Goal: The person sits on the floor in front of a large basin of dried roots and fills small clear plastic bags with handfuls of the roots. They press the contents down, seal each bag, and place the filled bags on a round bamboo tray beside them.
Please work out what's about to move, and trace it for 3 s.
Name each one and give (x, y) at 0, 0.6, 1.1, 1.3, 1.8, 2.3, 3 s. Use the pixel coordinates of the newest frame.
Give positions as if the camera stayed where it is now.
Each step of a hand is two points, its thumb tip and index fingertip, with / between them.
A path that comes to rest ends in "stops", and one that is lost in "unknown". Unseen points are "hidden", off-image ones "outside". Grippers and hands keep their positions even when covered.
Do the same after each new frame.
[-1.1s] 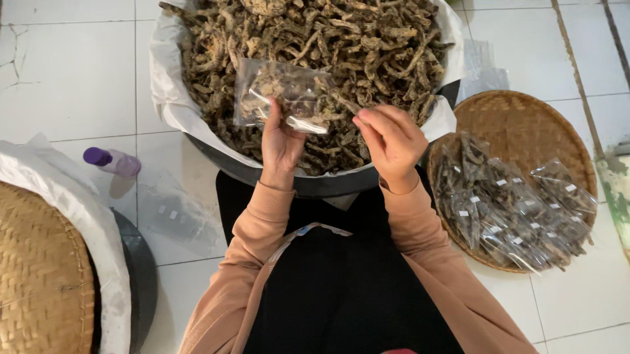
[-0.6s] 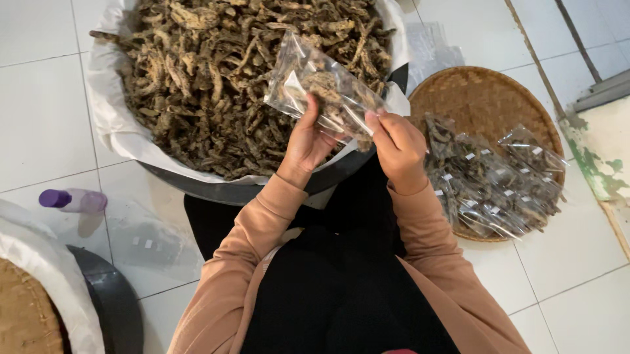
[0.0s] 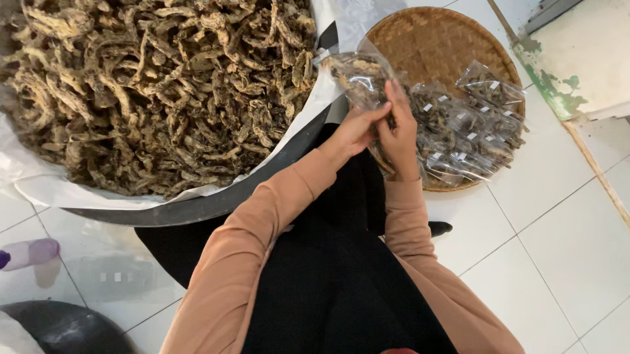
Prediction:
clear plastic bag filled with dried roots: (364, 83) (381, 96) (368, 105) stops
empty clear plastic bag: hidden hidden hidden hidden (97, 271) (89, 212) (7, 188)
left hand: (388, 100)/(393, 92) (378, 149)/(376, 137) (162, 244)/(119, 243) (168, 246)/(124, 247) (105, 217)/(61, 230) (96, 209)/(66, 206) outside/(26, 198)
right hand: (378, 113)/(387, 80) (369, 104)/(388, 86) (395, 102)/(410, 92) (326, 86)/(335, 72) (296, 94)/(301, 84) (295, 93)/(298, 82) (226, 122)/(221, 111)

